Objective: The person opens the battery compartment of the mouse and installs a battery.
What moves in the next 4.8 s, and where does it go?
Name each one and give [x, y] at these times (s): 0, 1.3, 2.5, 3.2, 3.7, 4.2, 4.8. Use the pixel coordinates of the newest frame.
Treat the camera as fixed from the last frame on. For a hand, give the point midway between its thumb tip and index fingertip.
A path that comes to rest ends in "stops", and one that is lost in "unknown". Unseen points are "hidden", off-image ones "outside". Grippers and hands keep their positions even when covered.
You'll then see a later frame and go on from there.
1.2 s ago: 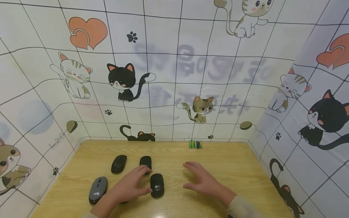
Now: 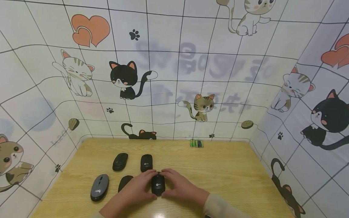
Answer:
black wireless mouse: [158, 184] [165, 174] [173, 172] [175, 172] [176, 177] [174, 178] [176, 180]
left hand: [160, 185] [166, 175] [173, 172] [176, 170] stops
right hand: [162, 184] [168, 176] [176, 173] [179, 168] [179, 168] [178, 169] [177, 171]

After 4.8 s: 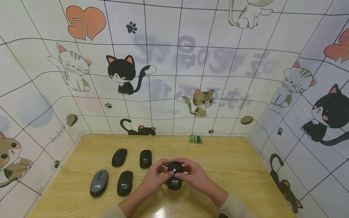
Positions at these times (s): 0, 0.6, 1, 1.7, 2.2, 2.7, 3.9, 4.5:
black battery cover: [174, 165] [175, 166] [177, 167] [177, 165] [179, 163] [181, 160] [191, 155] [199, 150]
right hand: [176, 167] [177, 167] [178, 168] [179, 166] [180, 165] [182, 162] [193, 156] [201, 151]

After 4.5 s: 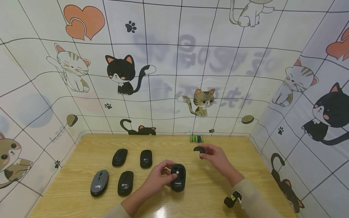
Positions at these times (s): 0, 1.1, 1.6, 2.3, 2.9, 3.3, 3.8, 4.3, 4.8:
right hand: [201, 151] [203, 148] [202, 148] [203, 147] [202, 147] [203, 147] [205, 142] [205, 138] [203, 138]

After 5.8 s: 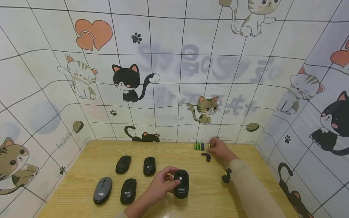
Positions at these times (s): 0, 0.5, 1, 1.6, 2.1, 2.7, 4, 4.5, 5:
green battery: [209, 147] [208, 146] [198, 148] [190, 158] [187, 164] [184, 170] [183, 174] stops
right hand: [210, 147] [211, 142] [201, 146] [193, 154] [189, 159] [186, 166] [183, 171] stops

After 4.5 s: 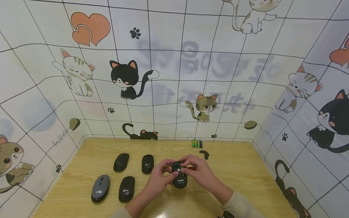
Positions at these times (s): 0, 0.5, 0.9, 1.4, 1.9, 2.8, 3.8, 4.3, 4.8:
black wireless mouse: [179, 175] [180, 175] [180, 175] [180, 175] [182, 174] [180, 173] [183, 168] [185, 166] [190, 158]
green battery: [183, 171] [183, 171] [184, 171] [184, 172] [184, 171] [183, 168] [185, 163] [189, 161] [193, 155]
left hand: [180, 168] [181, 168] [181, 169] [181, 169] [182, 169] [180, 165] [184, 167] [187, 166] [191, 159]
right hand: [183, 169] [184, 169] [184, 169] [185, 169] [187, 167] [183, 167] [186, 168] [189, 166] [194, 159]

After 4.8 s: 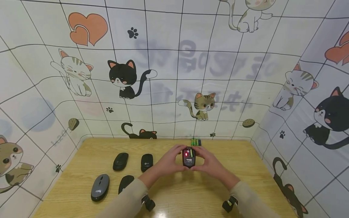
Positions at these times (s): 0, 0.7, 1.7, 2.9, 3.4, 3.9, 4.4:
black wireless mouse: [189, 157] [192, 153] stops
left hand: [190, 157] [194, 153] [196, 154] [197, 155] [195, 153] [186, 152] [171, 157]
right hand: [192, 158] [195, 154] [197, 154] [198, 155] [199, 155] [191, 157] [181, 162]

